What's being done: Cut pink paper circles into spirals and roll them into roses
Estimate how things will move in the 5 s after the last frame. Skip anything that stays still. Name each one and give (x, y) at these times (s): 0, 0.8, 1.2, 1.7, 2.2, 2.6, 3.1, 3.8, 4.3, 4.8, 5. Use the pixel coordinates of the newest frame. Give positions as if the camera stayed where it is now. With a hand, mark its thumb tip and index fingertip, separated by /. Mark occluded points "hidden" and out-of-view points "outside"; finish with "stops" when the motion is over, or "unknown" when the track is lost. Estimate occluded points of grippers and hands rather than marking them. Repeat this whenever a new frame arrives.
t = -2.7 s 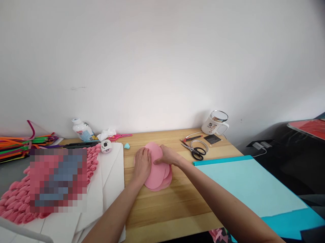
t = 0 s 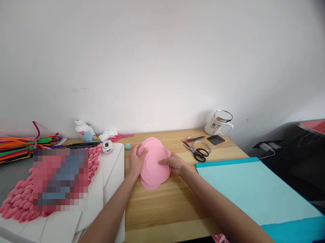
stack of pink paper circles: (154, 163) (158, 151) (158, 149) (163, 143) (178, 134) (204, 130) (182, 137) (162, 152) (161, 152) (165, 148) (167, 145)
pink paper circle: hidden hidden hidden (149, 153) (147, 157) (128, 144) (136, 142) (151, 152) (141, 143) (133, 143) (145, 147)
left hand: (147, 148)/(144, 144) (154, 151)/(145, 140) (155, 152)/(147, 143) (154, 150)/(146, 139) (146, 158)/(140, 145) (132, 143)/(119, 137) (137, 142)/(138, 141) (158, 158)/(163, 148) (149, 153)/(159, 146) (137, 141)/(143, 138) (145, 143)/(149, 141)
right hand: (158, 163)/(155, 153) (165, 154)/(165, 150) (165, 153)/(164, 144) (169, 148)/(171, 145) (178, 142)/(180, 136) (195, 138)/(196, 133) (180, 144)/(181, 137) (166, 155)/(164, 150) (168, 152)/(167, 146) (171, 149)/(171, 144) (173, 147)/(173, 140)

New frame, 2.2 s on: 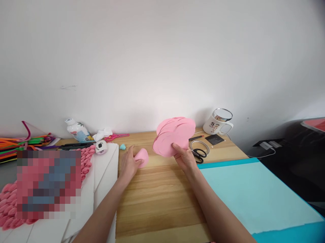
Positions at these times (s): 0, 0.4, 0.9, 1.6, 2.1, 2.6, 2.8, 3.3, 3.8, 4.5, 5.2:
stack of pink paper circles: (174, 135) (201, 131) (178, 139) (156, 154) (155, 154) (160, 150) (162, 147) (152, 148) (141, 145) (142, 141) (154, 148)
pink paper circle: (142, 158) (121, 146) (130, 144) (144, 155) (133, 146) (125, 145) (139, 149) hidden hidden hidden hidden
pink paper circle: hidden hidden (199, 145) (199, 145) (199, 145) (199, 145) (199, 145) (199, 145) (194, 142) (149, 152) hidden
left hand: (141, 160)/(135, 146) (125, 144)/(111, 139) (131, 144)/(132, 142) (150, 162)/(158, 151) (141, 156)/(154, 148) (130, 143)/(137, 139) (139, 145)/(143, 142) (156, 161)/(157, 148) (146, 151)/(147, 143) (149, 156)/(149, 143) (155, 157)/(150, 151)
right hand: (174, 144)/(177, 137) (192, 140)/(193, 134) (175, 146)/(177, 138) (160, 157)/(159, 151) (163, 154)/(162, 147) (166, 151)/(167, 145) (169, 149)/(169, 141) (158, 156)/(159, 152) (192, 145)/(194, 143) (155, 147)/(154, 142) (158, 147)/(165, 135)

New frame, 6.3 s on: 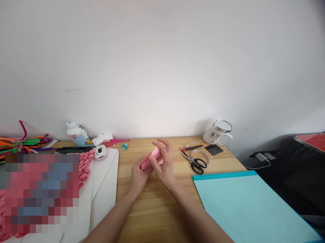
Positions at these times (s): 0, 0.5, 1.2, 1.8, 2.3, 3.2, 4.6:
left hand: (155, 164)/(153, 160) (157, 167)/(153, 158) (155, 166)/(154, 160) (154, 165)/(152, 160) (152, 165)/(149, 160) (151, 166)/(146, 153) (149, 164)/(145, 154)
right hand: (150, 155)/(151, 144) (165, 148)/(160, 147) (157, 155)/(156, 148) (165, 153)/(158, 151) (165, 154)/(162, 148) (161, 156)/(158, 151) unknown

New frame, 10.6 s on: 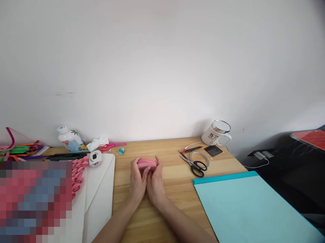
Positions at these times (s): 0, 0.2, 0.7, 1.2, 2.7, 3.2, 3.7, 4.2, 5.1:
stack of pink paper circles: (147, 164) (147, 166) (143, 161) (145, 174) (142, 184) stops
pink paper circle: hidden hidden hidden hidden hidden (140, 175) (148, 162) (155, 163) (147, 162)
black-handled scissors: (194, 166) (194, 166) (194, 166) (194, 166) (192, 162) (182, 163) (180, 174) (177, 167) (171, 175)
left hand: (146, 167)/(141, 159) (146, 167)/(141, 157) (140, 163)/(136, 155) (138, 163)/(137, 159) (135, 163)/(135, 166) (136, 163)/(136, 167) (139, 157)/(140, 159) (149, 164)/(146, 165) (152, 167)/(154, 179)
right hand: (149, 171)/(155, 158) (148, 171)/(152, 160) (146, 169)/(148, 159) unknown

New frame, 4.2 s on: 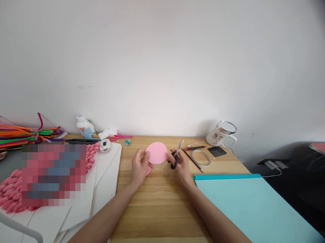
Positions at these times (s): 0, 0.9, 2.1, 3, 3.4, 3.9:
pink paper circle: (156, 153) (149, 151) (137, 151) (133, 148) (139, 148) (146, 151)
black-handled scissors: (176, 156) (170, 161) (165, 163) (161, 165) (163, 164) (165, 163)
left hand: (151, 152)/(149, 154) (154, 155)/(155, 166) (141, 152)/(145, 166) (138, 149)/(143, 162) (145, 150)/(148, 163) (152, 155)/(154, 170)
right hand: (167, 155)/(170, 152) (161, 163)/(163, 158) (164, 161)/(159, 160) (159, 164)/(155, 164) (161, 162)/(157, 162) (160, 164)/(157, 161)

